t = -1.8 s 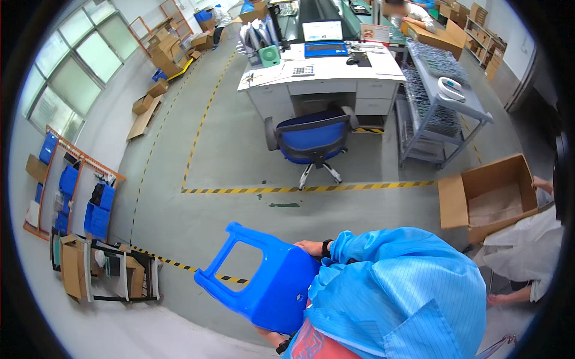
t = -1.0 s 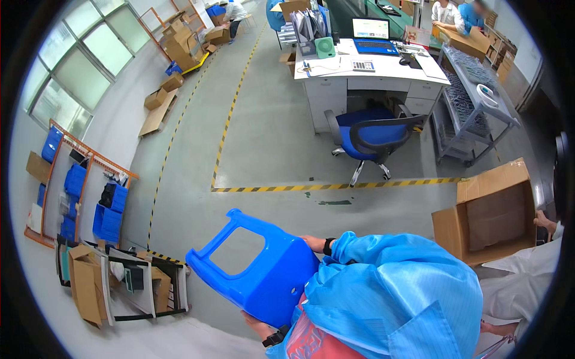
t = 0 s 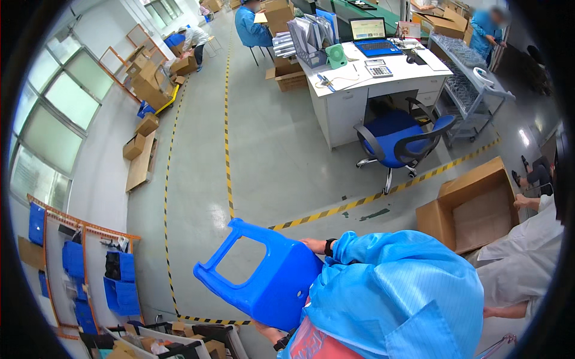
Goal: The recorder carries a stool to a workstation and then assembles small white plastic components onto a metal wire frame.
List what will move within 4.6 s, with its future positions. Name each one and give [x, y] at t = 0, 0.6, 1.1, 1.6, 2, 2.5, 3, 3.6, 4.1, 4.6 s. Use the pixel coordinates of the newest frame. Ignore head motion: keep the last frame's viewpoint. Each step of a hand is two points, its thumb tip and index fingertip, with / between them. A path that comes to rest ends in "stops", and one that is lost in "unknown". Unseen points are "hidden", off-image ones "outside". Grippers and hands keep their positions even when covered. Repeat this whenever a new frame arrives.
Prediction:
blue plastic stool: [265, 276] [219, 240] [195, 220] [171, 192] [155, 177] [152, 159] [152, 138] [150, 123] [158, 109] [172, 96]
left hand: [253, 315]/[260, 307] [193, 267]/[205, 265] [173, 242]/[183, 242] [151, 213]/[161, 212] [137, 192]/[146, 193] [137, 174]/[144, 176] [137, 150]/[143, 152] [138, 131]/[144, 135] [147, 116]/[149, 117] [159, 99]/[161, 101]
right hand: [295, 246]/[290, 247] [251, 221]/[248, 221] [224, 204]/[223, 208] [196, 181]/[196, 181] [177, 168]/[178, 169] [166, 149]/[167, 151] [165, 130]/[166, 132] [161, 116]/[162, 119] [169, 104]/[171, 105] [180, 97]/[181, 99]

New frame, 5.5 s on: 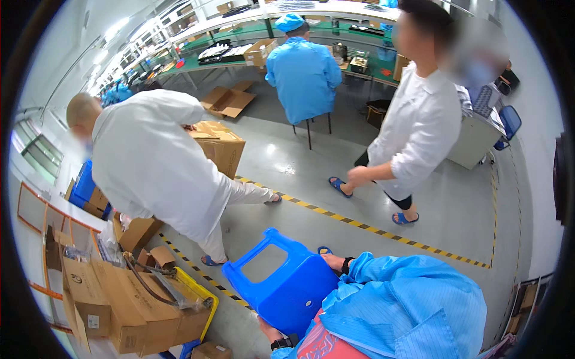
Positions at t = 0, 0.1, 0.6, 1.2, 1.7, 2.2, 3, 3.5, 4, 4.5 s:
blue plastic stool: [283, 284] [280, 278] [283, 230] [274, 183] [245, 143] [231, 114] [203, 101] [188, 97] [178, 100] [163, 100]
left hand: [261, 315]/[263, 308] [251, 311]/[259, 305] [251, 258]/[262, 256] [242, 200]/[254, 205] [224, 162]/[233, 167] [217, 126]/[225, 129] [191, 105]/[197, 107] [181, 102]/[186, 104] [170, 101]/[174, 103] [159, 106]/[163, 107]
right hand: [314, 262]/[308, 262] [308, 253]/[303, 257] [307, 209]/[302, 213] [311, 175]/[306, 179] [277, 130]/[275, 133] [260, 100]/[259, 104] [227, 87]/[226, 91] [206, 81]/[206, 87] [197, 85]/[197, 89] unknown

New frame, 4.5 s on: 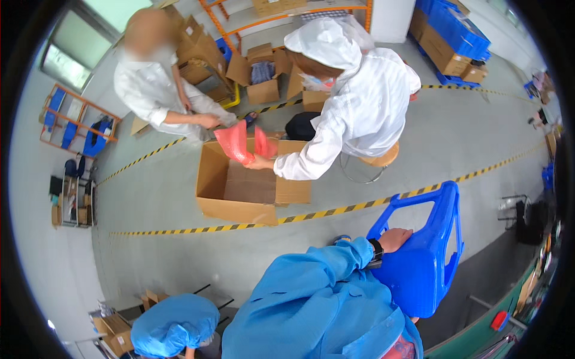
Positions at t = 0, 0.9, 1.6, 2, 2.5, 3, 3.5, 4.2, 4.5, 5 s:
blue plastic stool: [420, 251] [481, 226] [500, 194] [502, 172] [509, 145] [510, 122] [511, 109] [526, 122] [530, 128] [537, 125]
left hand: [411, 232]/[407, 237] [472, 211]/[465, 218] [500, 177]/[495, 183] [499, 156]/[495, 164] [504, 135]/[501, 141] [507, 109]/[505, 115] [503, 94]/[502, 98] [519, 102]/[519, 107] [524, 108]/[522, 113] [531, 107]/[530, 112]

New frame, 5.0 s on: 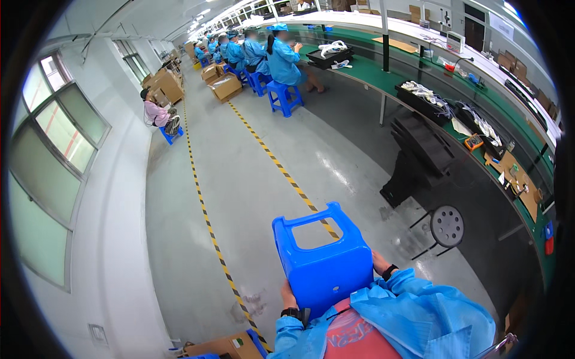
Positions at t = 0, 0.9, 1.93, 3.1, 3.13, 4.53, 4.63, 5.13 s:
blue plastic stool: [323, 258] [292, 169] [294, 119] [297, 126] [295, 126] [307, 114] [312, 112] [312, 113]
left hand: [283, 279]/[296, 278] [260, 178]/[270, 183] [268, 120]/[274, 126] [281, 119]/[284, 125] [279, 121]/[281, 126] [297, 113]/[301, 115] [300, 110]/[304, 112] [303, 114]/[307, 115]
right hand: [364, 250]/[356, 253] [322, 161]/[318, 164] [315, 109]/[311, 114] [340, 85]/[340, 86] [343, 83]/[343, 83] [375, 80]/[380, 79] stops

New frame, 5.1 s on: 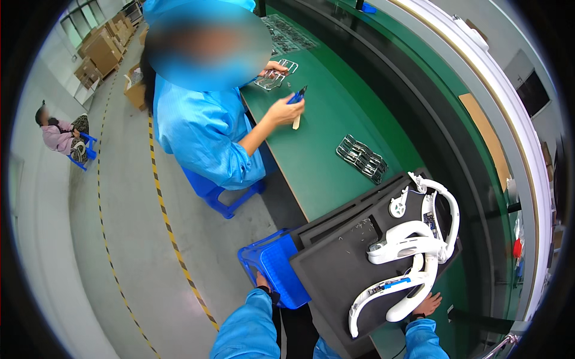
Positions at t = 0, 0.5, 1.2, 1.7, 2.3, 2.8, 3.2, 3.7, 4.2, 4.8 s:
blue plastic stool: [276, 267] [271, 265] [261, 265] [257, 279] [261, 282] [256, 275] stops
small round white plastic part: [404, 306] [404, 306] [404, 306] [404, 306] [404, 306] [404, 306] [407, 304] [395, 302] [382, 300] [386, 312]
left hand: [254, 279]/[262, 276] [253, 287]/[261, 287] [260, 275]/[267, 278] [267, 273]/[274, 276] [254, 304]/[254, 304] [280, 324]/[281, 323] [295, 313]/[295, 310] [301, 314]/[297, 310] [314, 321]/[309, 315] [316, 325]/[311, 320]
right hand: [431, 293]/[440, 293] [432, 298]/[444, 295] [431, 293]/[440, 293] [428, 293]/[439, 292] [426, 291]/[438, 292] [399, 305]/[413, 289] [399, 305]/[403, 296] [384, 302]/[381, 291] [385, 290]/[381, 282] [386, 314]/[384, 300]

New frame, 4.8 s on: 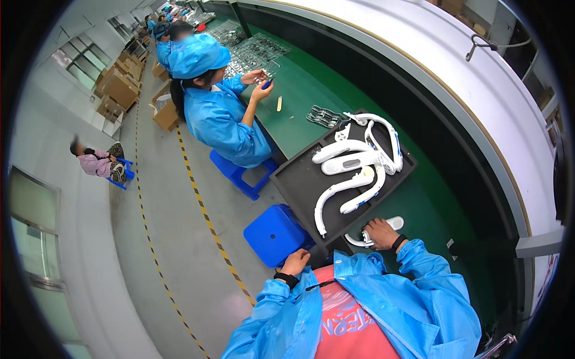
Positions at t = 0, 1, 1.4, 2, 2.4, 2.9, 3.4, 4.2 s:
curved white plastic housing: [376, 233] [383, 246] [393, 224] [321, 192] [327, 195] [318, 203] [303, 196] [326, 206]
small round white plastic part: [367, 237] [374, 243] [375, 224] [296, 183] hidden hidden hidden hidden
left hand: [309, 254]/[307, 252] [295, 230]/[296, 229] [289, 206]/[287, 203] [274, 188]/[288, 185] [282, 193]/[295, 188] [286, 199]/[299, 194] [285, 213]/[297, 216] [292, 210]/[300, 211]
right hand: [373, 246]/[367, 229] [382, 249]/[376, 236] [390, 227]/[381, 210] [318, 188]/[301, 179] [366, 163]/[363, 141] [421, 166]/[408, 166] [412, 163]/[400, 163] [422, 196]/[426, 191]

